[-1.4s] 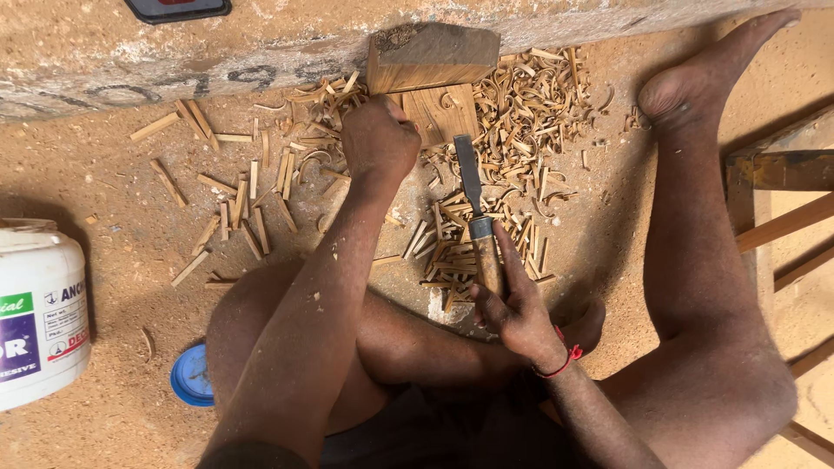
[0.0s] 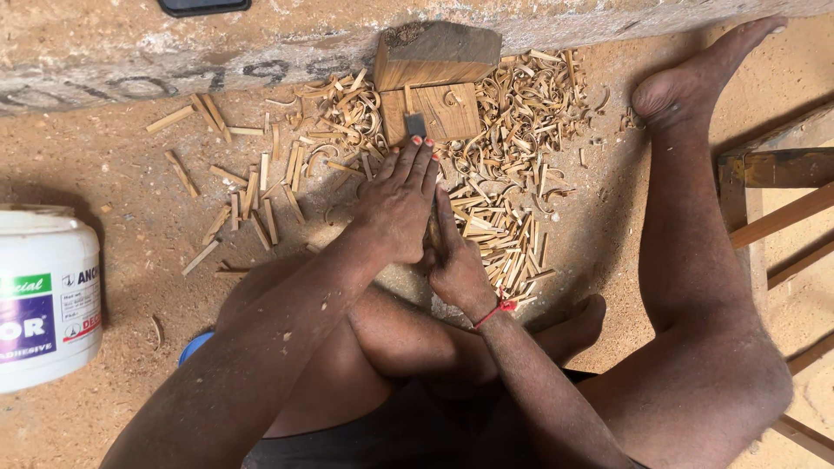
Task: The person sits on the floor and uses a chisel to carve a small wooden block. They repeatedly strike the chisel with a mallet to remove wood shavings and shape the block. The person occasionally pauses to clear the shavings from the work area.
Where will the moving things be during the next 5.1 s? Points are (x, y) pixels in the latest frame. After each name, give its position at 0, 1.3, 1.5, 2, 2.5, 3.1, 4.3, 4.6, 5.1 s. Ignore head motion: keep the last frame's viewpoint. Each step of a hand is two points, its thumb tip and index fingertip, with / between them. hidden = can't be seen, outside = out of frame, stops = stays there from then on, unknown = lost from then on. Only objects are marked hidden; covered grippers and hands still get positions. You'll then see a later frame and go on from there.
wood-handled chisel: (429, 202) (440, 212) (432, 210) (428, 203) (426, 204) (435, 187) (469, 163) (566, 194) (581, 197)
small wooden stick: (408, 99) (403, 94) (403, 95) (404, 93) (405, 102) (405, 102) (405, 102) (402, 121) (398, 156)
left hand: (410, 234)/(429, 156) (409, 109)/(398, 111) (410, 109)/(398, 110) (411, 104)/(399, 104) (403, 223)/(429, 163) (427, 209)/(438, 141) (413, 149)/(403, 117) (410, 127)/(395, 100) (404, 160)/(401, 154)
right hand: (430, 248)/(445, 183) (449, 273)/(462, 208) (431, 262)/(449, 202) (433, 264)/(448, 200) (423, 248)/(445, 183) (432, 226)/(454, 163) (453, 231)/(492, 166) (529, 239)/(578, 181) (560, 245)/(595, 196)

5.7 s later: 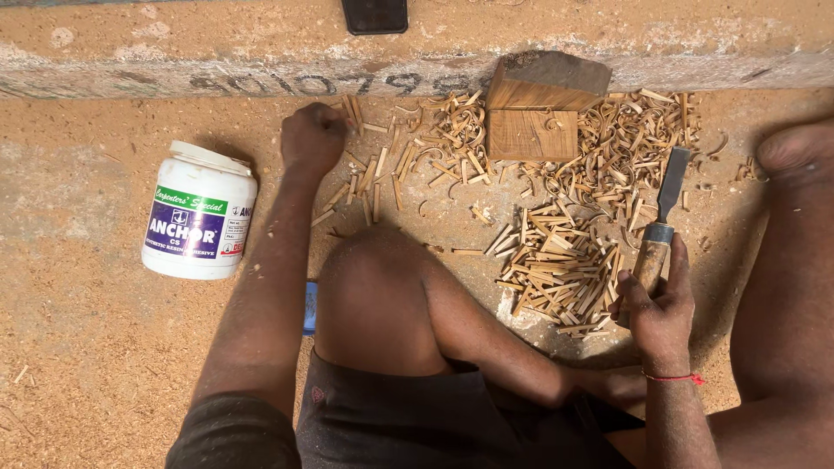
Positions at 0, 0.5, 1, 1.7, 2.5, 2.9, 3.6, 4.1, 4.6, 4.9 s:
wood-handled chisel: (659, 229) (649, 226) (641, 226) (641, 228) (627, 225) (590, 232) (536, 220) (520, 211) (516, 187) (554, 215)
small wooden stick: hidden hidden (324, 111) (352, 118) (518, 120) (519, 118) (516, 124) stops
left hand: (346, 123)/(344, 125) (349, 116)/(343, 115) (344, 140)/(340, 136) (343, 128)/(347, 117) (508, 155)/(519, 140) (520, 151)/(520, 130) (491, 150)/(515, 126) (484, 188)/(524, 155) (491, 215)/(528, 145) (535, 242)/(565, 196)
right hand: (626, 277)/(679, 238) (616, 273)/(668, 230) (610, 275)/(659, 233) (604, 277)/(656, 236) (597, 278)/(647, 233) (571, 287)/(610, 234) (525, 277)/(552, 225) (509, 259)/(536, 203) (516, 241)/(542, 182) (533, 251)/(564, 203)

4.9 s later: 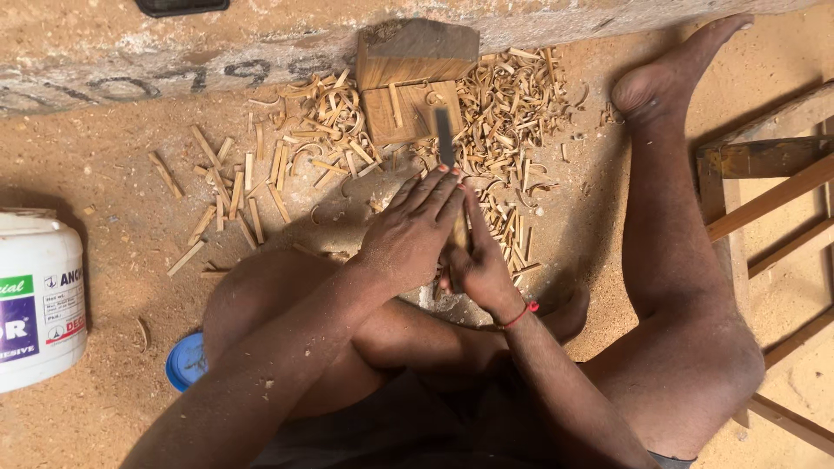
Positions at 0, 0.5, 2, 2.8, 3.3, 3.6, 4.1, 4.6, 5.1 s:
wood-handled chisel: (453, 195) (423, 204) (421, 199) (480, 178) (455, 199) (444, 203) (425, 203) (419, 194) (410, 171)
left hand: (440, 228)/(460, 175) (406, 232)/(420, 159) (414, 199)/(422, 155) (396, 104)/(379, 106) (395, 106)/(379, 108) (404, 104)/(386, 108) (402, 98)/(387, 106) (393, 221)/(411, 152) (397, 195)/(408, 121)
right hand: (441, 236)/(460, 179) (433, 259)/(444, 202) (424, 241)/(438, 175) (462, 227)/(494, 165) (454, 253)/(475, 188) (445, 258)/(459, 192) (430, 253)/(445, 193) (417, 241)/(438, 181) (420, 213)/(434, 147)

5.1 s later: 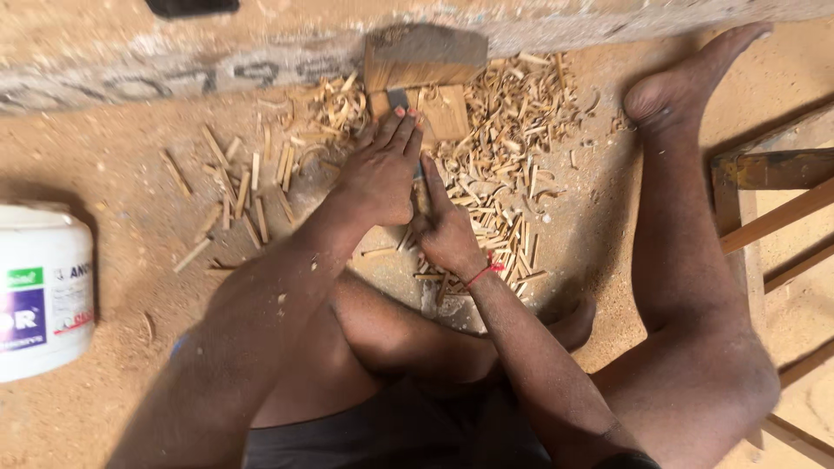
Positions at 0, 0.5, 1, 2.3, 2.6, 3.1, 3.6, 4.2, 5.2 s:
wood-handled chisel: (416, 175) (534, 181) (573, 195) (541, 225) (538, 226) (533, 228) (525, 228) (513, 222) (425, 211)
small wooden stick: (215, 146) (215, 146) (215, 146) (215, 146) (215, 146) (216, 135) (222, 170) (399, 113) (390, 100)
small wooden stick: (233, 149) (233, 149) (233, 149) (223, 189) (220, 189) (251, 171) stops
left hand: (402, 198)/(415, 125) (406, 124)/(391, 101) (401, 192)/(405, 176) (226, 203)/(218, 180) (230, 208)/(218, 167) (229, 163)/(212, 155) (236, 192)/(211, 181) (413, 132)/(391, 121) (401, 111)/(386, 115)
right hand: (425, 217)/(440, 152) (503, 225)/(552, 171) (549, 251)/(595, 191) (521, 278)/(560, 218) (520, 279)/(557, 222) (515, 278)/(551, 220) (509, 277)/(546, 218) (500, 295)/(533, 225) (429, 275)/(445, 213)

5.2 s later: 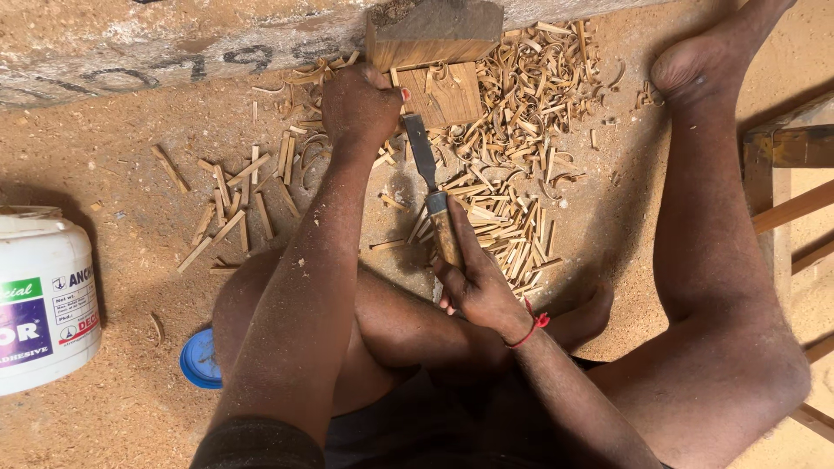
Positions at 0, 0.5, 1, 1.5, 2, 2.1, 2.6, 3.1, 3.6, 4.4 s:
wood-handled chisel: (435, 202) (429, 203) (419, 184) (430, 155) (467, 193) (448, 200) (423, 201) (417, 184) (446, 153) (568, 199)
small wooden stick: (395, 81) (395, 87) (395, 87) (395, 87) (394, 81) (394, 81) (396, 86) (396, 86) (396, 86) (353, 168)
left hand: (406, 92)/(390, 97) (401, 220)/(429, 164) (413, 240)/(418, 145) (402, 156)/(397, 109) (394, 94)/(389, 100) (396, 92)/(391, 98) (395, 146)/(404, 145) (388, 230)/(414, 141) (409, 158)/(413, 118) (371, 168)/(369, 155)
right hand: (440, 270)/(456, 204) (434, 269)/(449, 195) (423, 244)/(432, 168) (424, 222)/(452, 144) (461, 262)/(486, 184) (456, 267)/(468, 189) (424, 262)/(439, 187) (415, 238)/(429, 164) (428, 221)/(465, 139) (536, 268)/(585, 196)

